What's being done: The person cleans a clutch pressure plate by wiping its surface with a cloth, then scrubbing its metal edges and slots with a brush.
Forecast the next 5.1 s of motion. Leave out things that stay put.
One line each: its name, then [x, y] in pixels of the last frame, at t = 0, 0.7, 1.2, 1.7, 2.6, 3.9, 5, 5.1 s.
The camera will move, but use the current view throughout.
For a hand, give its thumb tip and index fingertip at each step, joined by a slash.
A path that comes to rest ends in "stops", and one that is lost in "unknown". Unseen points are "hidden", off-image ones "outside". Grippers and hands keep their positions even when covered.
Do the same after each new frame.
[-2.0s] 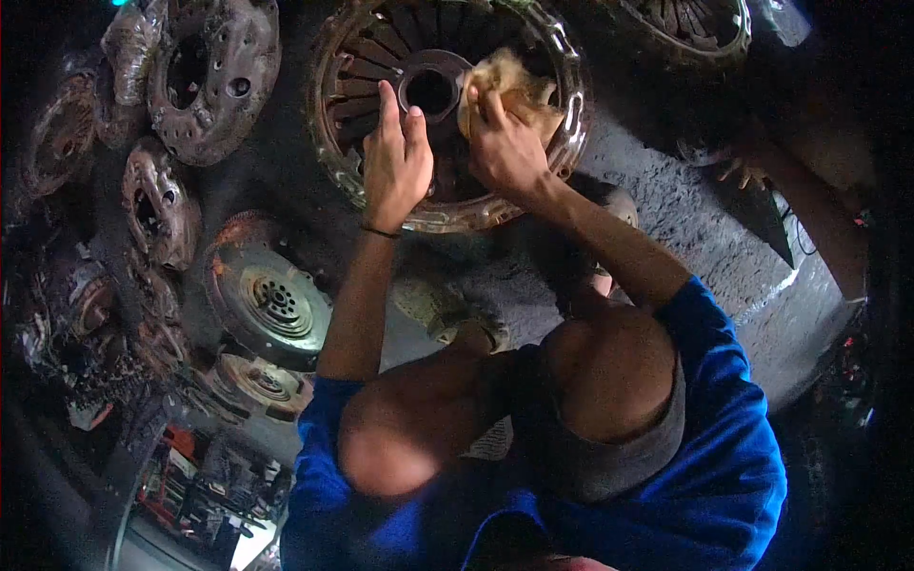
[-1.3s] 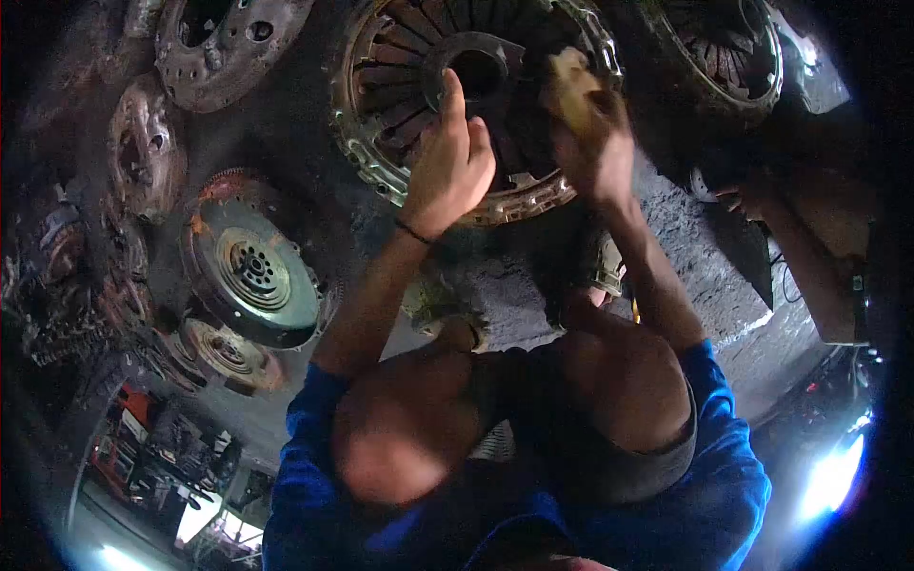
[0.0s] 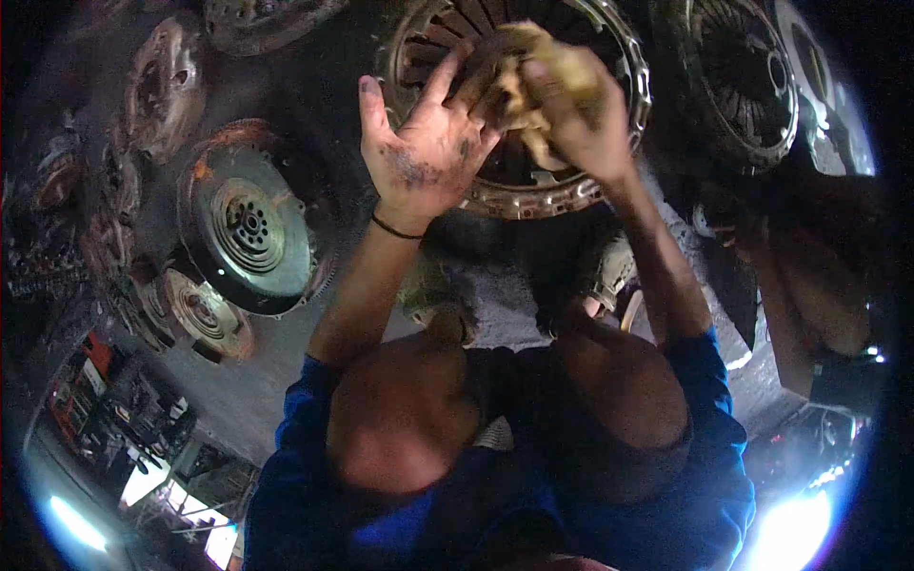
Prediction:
dirty tan cloth: [540, 83] [482, 111] [341, 247] [390, 132] [646, 36] [614, 30] [615, 29] [603, 43]
yellow wire brush: [627, 314] [627, 314] [627, 314] [668, 292] [683, 206] [721, 177] [686, 179] [682, 196]
left hand: [356, 80]/[470, 50] [432, 81]/[461, 76] [338, 200]/[336, 187] [410, 110]/[392, 112] [667, 62]/[662, 50] [631, 30]/[597, 14] [627, 41]/[604, 24] [607, 52]/[592, 34]
right hand: [534, 78]/[533, 55] [528, 174]/[538, 124] [640, 331]/[652, 325] [654, 323]/[663, 317] [692, 239]/[686, 227] [729, 191]/[704, 179] [693, 197]/[673, 201] [688, 216]/[674, 215]

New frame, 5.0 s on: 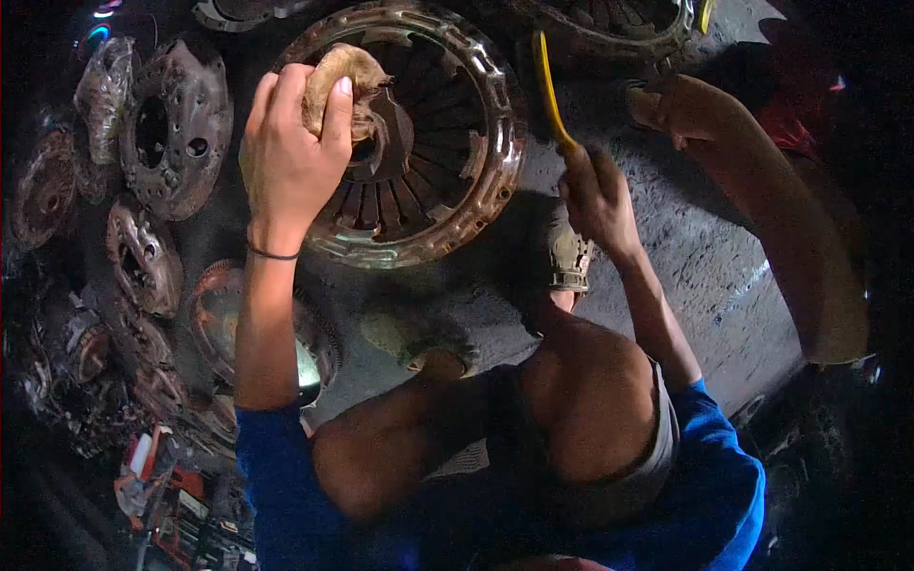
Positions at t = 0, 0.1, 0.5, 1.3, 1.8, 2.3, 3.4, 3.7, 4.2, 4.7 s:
dirty tan cloth: [340, 86] [361, 92] [378, 108] [384, 104] [381, 105] [381, 107] [325, 146] [337, 138] [373, 111] [381, 106]
yellow wire brush: [563, 136] [573, 154] [573, 180] [562, 176] [615, 176] [563, 149] [593, 165] [571, 136] [516, 110] [538, 116]
left hand: [355, 88]/[332, 88] [368, 98]/[349, 91] [385, 109]/[366, 87] [388, 105]/[373, 87] [386, 106]/[370, 87] [383, 106]/[369, 88] [382, 113]/[369, 95] [387, 108]/[370, 88] [380, 107]/[364, 94] [381, 105]/[370, 97]
right hand: [577, 153]/[565, 166] [586, 174]/[578, 178] [580, 199]/[583, 169] [581, 222]/[571, 175] [618, 222]/[614, 174] [576, 201]/[567, 146] [598, 180]/[593, 155] [590, 177]/[581, 144] [539, 148]/[524, 112] [564, 169]/[545, 127]

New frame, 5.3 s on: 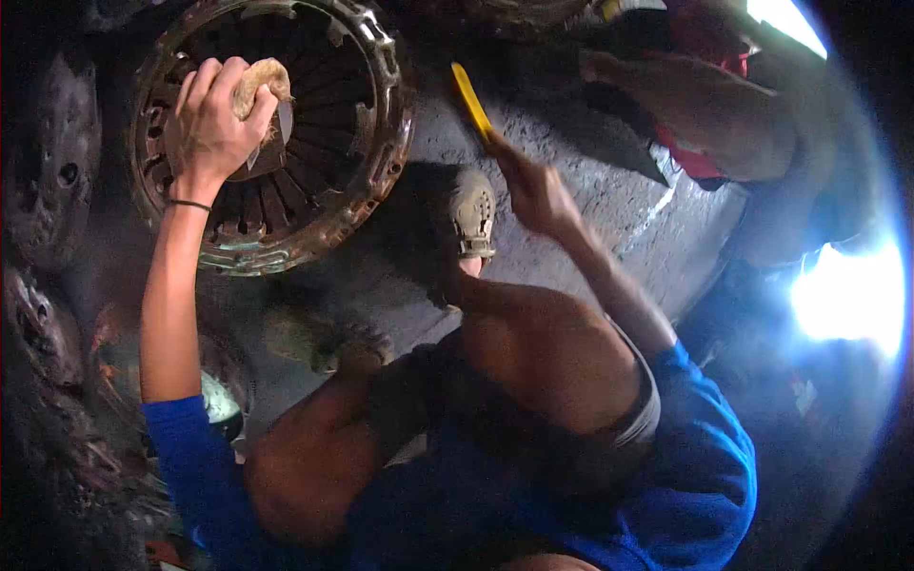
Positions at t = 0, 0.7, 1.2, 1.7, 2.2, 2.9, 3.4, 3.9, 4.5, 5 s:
yellow wire brush: [487, 134] [445, 114] [471, 127] [470, 105] [445, 117] [464, 146] [429, 85] [417, 52] [447, 52] [464, 136]
round metal clutch pressure plate: [271, 128] [280, 121] [281, 102] [273, 114] [290, 97] [280, 92] [282, 90] [272, 87] [288, 87] [290, 100]
right hand: [502, 163]/[489, 130] [473, 158]/[457, 113] [489, 164]/[477, 129] [478, 140]/[466, 105] [475, 151]/[460, 112] [476, 179]/[466, 129] [453, 146]/[441, 89] [440, 98]/[431, 64] [475, 107]/[457, 56] [475, 171]/[461, 126]

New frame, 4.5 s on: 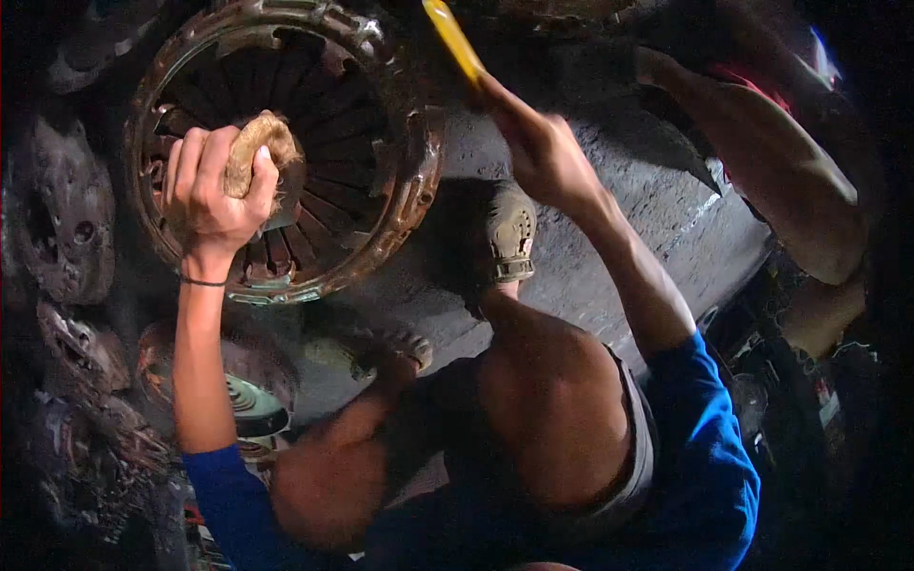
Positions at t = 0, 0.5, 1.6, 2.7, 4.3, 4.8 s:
dirty tan cloth: [258, 148] [261, 147] [186, 228] [266, 214] hidden hidden
yellow wire brush: [474, 71] [499, 171] [460, 190] [415, 182] [410, 252] [393, 192]
round metal clutch pressure plate: [283, 150] [289, 164] [239, 235] [269, 231] [254, 238] [260, 244]
left hand: [258, 147]/[241, 133] [265, 146]/[248, 133] [242, 167]/[241, 162] [249, 159]/[252, 153] [224, 162]/[228, 147] [226, 169]/[232, 149]
right hand: [511, 139]/[487, 78] [512, 211]/[496, 162] [475, 226]/[444, 191] [451, 238]/[424, 184] [437, 297]/[407, 257] [422, 245]/[400, 198]

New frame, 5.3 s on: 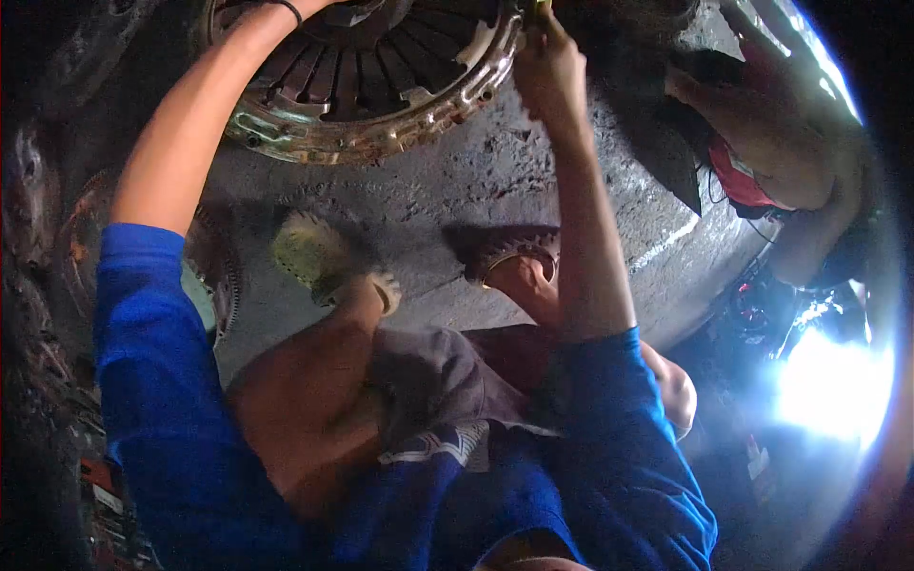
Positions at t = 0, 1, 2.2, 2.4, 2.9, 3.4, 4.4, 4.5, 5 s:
yellow wire brush: [543, 9] [531, 82] [547, 45] [533, 50] outside outside [524, 92] [546, 53] [566, 73]
round metal clutch pressure plate: [360, 23] [350, 17] [345, 11] [347, 12] [355, 11] [373, 3] [399, 16] stops
right hand: [528, 46]/[534, 18] [524, 122]/[540, 73] [539, 82]/[548, 48] [523, 81]/[542, 47] [539, 22]/[545, 1] [565, 24]/outside [521, 112]/[540, 81] [540, 87]/[549, 64] [561, 103]/[569, 72]

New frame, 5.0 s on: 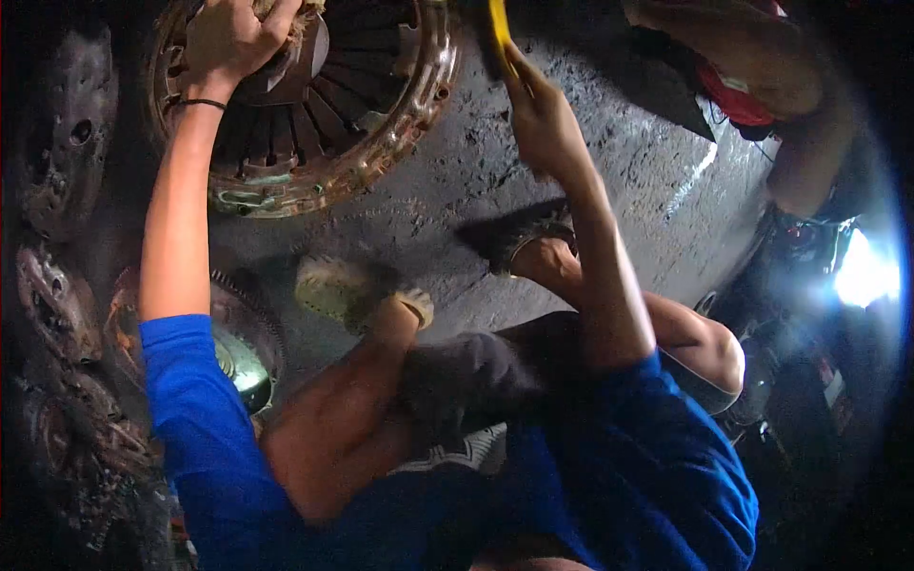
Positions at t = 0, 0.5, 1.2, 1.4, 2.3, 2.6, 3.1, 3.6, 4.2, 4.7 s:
dirty tan cloth: [286, 20] [284, 31] [295, 33] [295, 31] [292, 41] [291, 45] [294, 38] stops
yellow wire brush: [504, 43] [498, 136] [479, 147] [480, 102] [473, 97] [470, 101] [468, 109] [503, 72] [459, 31] [483, 13]
right hand: [510, 76]/[508, 40] [507, 171]/[504, 130] [479, 178]/[486, 136] [477, 132]/[484, 97] [463, 114]/[478, 83] [464, 124]/[473, 87] [456, 128]/[472, 90] [494, 86]/[504, 52] [448, 43]/[453, 7] [475, 32]/outside

